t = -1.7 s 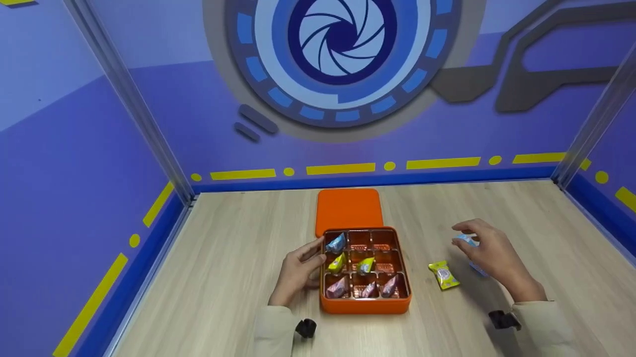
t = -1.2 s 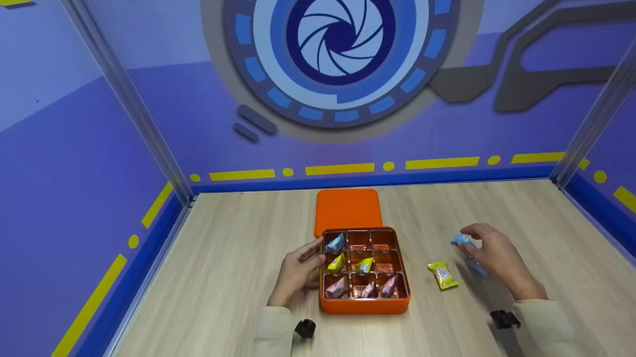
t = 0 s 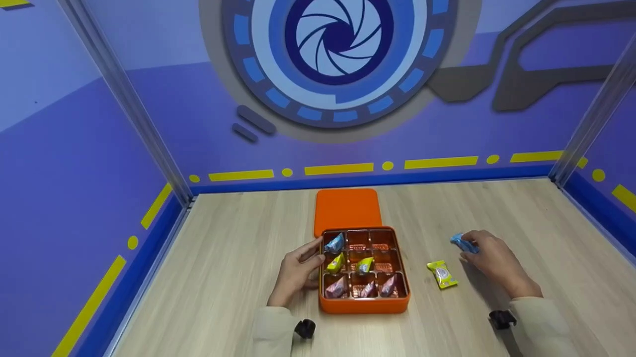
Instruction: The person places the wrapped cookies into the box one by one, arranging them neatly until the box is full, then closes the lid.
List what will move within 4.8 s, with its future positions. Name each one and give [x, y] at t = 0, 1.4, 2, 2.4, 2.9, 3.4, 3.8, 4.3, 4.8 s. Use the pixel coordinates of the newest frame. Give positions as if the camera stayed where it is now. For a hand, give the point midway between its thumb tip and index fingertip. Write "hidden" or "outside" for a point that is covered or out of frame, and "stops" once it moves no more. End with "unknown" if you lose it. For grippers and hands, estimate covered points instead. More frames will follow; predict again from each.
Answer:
blue wrapped cookie: [464, 244] [461, 243] [460, 245] [461, 245] [459, 241] [456, 240] [453, 240] [443, 241] [428, 241]
right hand: [466, 251] [464, 252] [466, 252] [465, 251] [461, 247] [458, 245] [454, 246] [445, 247] [431, 247]

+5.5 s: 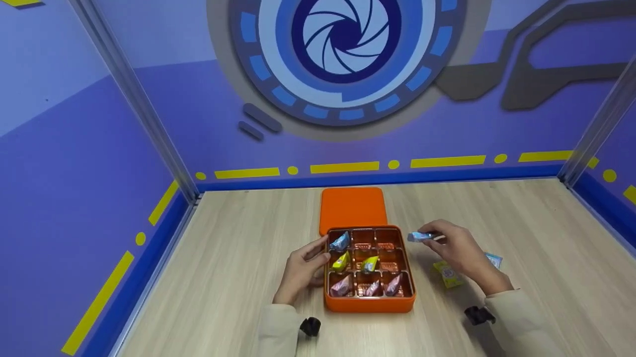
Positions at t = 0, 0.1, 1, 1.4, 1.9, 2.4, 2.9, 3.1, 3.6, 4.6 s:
blue wrapped cookie: [421, 236] [419, 236] [398, 232] [386, 232] [373, 234] [369, 235] [366, 236] [365, 237] [363, 239] [363, 244]
right hand: [424, 241] [422, 240] [401, 237] [389, 236] [377, 238] [372, 239] [369, 238] [366, 239] stops

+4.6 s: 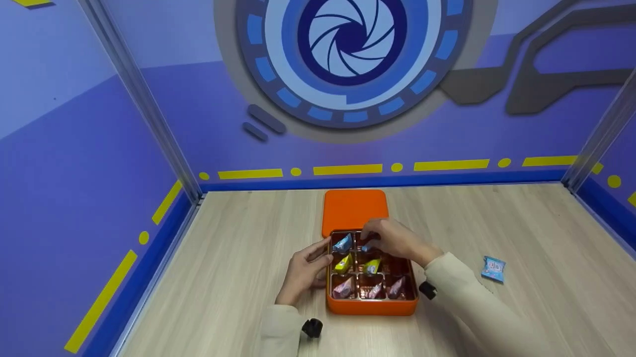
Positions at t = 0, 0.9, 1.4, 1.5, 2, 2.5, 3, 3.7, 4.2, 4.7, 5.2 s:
yellow wrapped cookie: [451, 284] [451, 284] [451, 284] [451, 284] [451, 284] [451, 284] [451, 284] [444, 270] [444, 273] [446, 278] [452, 273]
right hand: [367, 245] [374, 240] [385, 242] [387, 243] [402, 246] [414, 253] [424, 260] [440, 274] [443, 281] [446, 282] [449, 277]

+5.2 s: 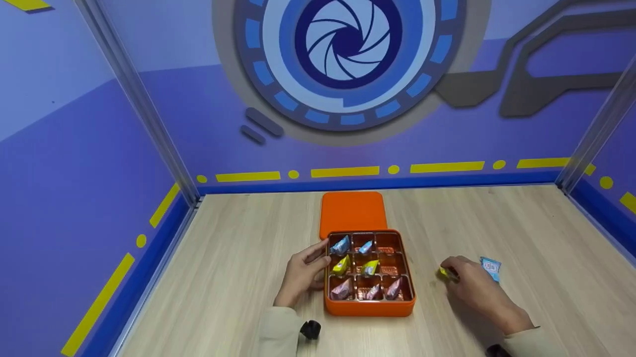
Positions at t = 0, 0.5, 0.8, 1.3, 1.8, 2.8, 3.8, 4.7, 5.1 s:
yellow wrapped cookie: [448, 274] [447, 267] [442, 261] [433, 270] [433, 275] [435, 266] [437, 269] [426, 252] [418, 249]
right hand: [446, 278] [443, 270] [439, 265] [439, 260] [432, 279] [439, 270] [440, 275] [429, 257] [420, 255]

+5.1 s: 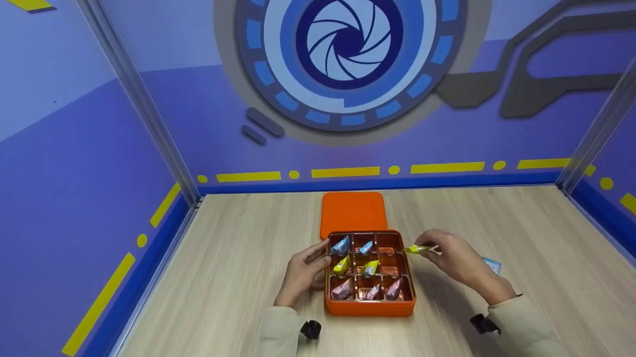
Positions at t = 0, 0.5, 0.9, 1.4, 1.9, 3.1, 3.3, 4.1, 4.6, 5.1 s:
yellow wrapped cookie: [418, 249] [407, 252] [403, 254] [399, 259] [396, 264] stops
right hand: [421, 255] [412, 257] [406, 259] [401, 263] [398, 268] [397, 267] [398, 265] [408, 262] [425, 255] [444, 251]

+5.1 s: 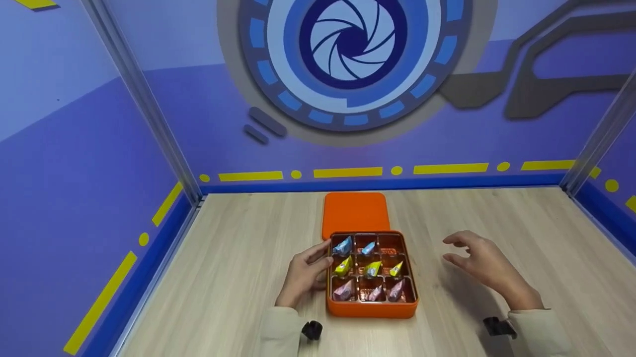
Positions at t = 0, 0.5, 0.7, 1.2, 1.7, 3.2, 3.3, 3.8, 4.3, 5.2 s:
blue wrapped cookie: [494, 269] [494, 269] [494, 269] [494, 269] [488, 264] [466, 256] [465, 255] [471, 260] [471, 261] [446, 252]
right hand: [447, 253] [463, 257] [471, 259] [481, 266] [484, 268] [470, 258] [470, 258] [473, 262] [471, 265] [446, 257]

